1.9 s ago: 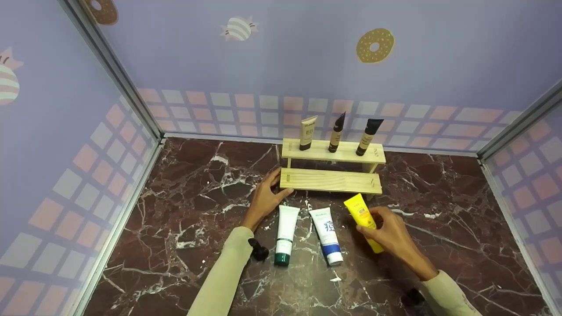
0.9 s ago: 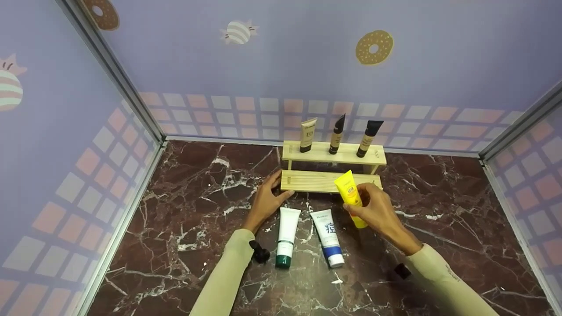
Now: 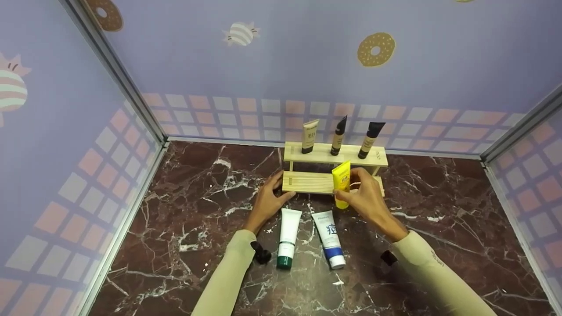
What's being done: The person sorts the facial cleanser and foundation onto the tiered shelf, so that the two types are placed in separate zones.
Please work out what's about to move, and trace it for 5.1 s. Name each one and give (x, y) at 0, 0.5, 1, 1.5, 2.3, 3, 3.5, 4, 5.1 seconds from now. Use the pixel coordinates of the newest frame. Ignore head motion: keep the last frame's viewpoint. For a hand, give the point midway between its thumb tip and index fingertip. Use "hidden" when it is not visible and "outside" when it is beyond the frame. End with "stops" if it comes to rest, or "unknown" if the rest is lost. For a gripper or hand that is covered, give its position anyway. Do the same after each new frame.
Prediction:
yellow cleanser tube: (342, 184) (332, 176) (322, 170) (312, 167) (305, 165) stops
right hand: (338, 181) (328, 172) (317, 167) (309, 162) (301, 160) (302, 164) (315, 173) (323, 185) (331, 217)

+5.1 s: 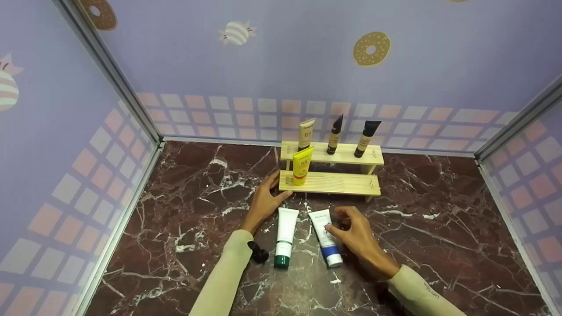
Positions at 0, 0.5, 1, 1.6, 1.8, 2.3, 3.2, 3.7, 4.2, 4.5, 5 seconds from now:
white and blue cleanser tube: (326, 238) (326, 238) (326, 238) (326, 238) (326, 238) (326, 237) (324, 236) (327, 232) (332, 228) (334, 224) (339, 217)
right hand: (328, 216) (325, 223) (324, 224) (321, 223) (320, 224) (318, 224) (318, 226) (323, 222) (326, 218) (329, 215) (336, 209)

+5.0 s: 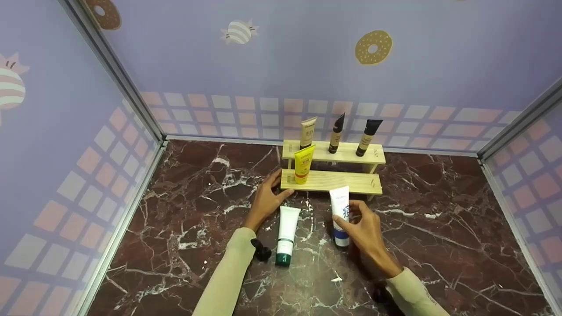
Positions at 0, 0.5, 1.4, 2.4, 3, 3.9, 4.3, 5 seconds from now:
white and blue cleanser tube: (341, 216) (348, 208) (353, 187) (344, 170) (340, 167) stops
right hand: (337, 207) (346, 200) (352, 180) (342, 164) (339, 159) (337, 163) (344, 173) (340, 192)

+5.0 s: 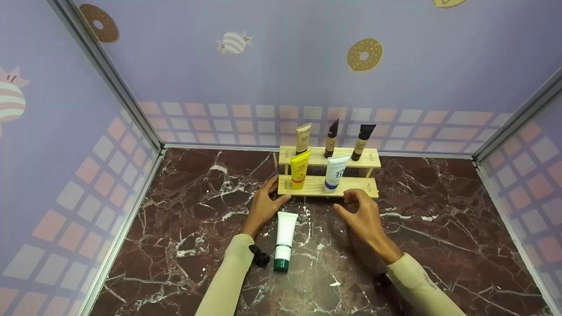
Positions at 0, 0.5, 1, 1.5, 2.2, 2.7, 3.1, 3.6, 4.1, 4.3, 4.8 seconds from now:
white tube with green cap: (284, 241) (284, 241) (284, 241) (284, 241) (284, 241) (284, 241) (284, 242) (285, 241) (293, 237) (296, 237) (302, 233)
right hand: (336, 196) (330, 206) (319, 212) (307, 219) (293, 223) (286, 223) (283, 223) (284, 224) (291, 230) (292, 232) (297, 231)

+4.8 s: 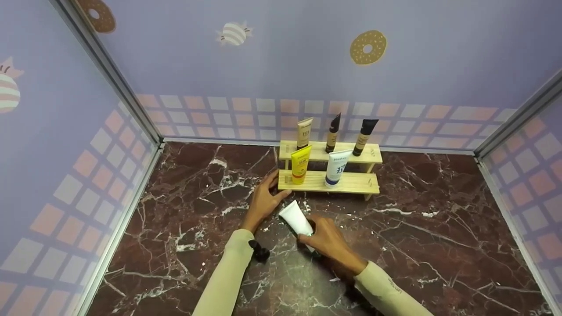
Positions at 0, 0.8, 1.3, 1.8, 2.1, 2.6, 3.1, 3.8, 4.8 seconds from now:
white tube with green cap: (302, 228) (326, 220) (336, 216) (349, 208) (357, 202) (364, 193) (364, 183) (366, 171) (365, 168)
right hand: (297, 226) (321, 215) (332, 210) (346, 201) (355, 195) (362, 186) (362, 176) (363, 166) (362, 165)

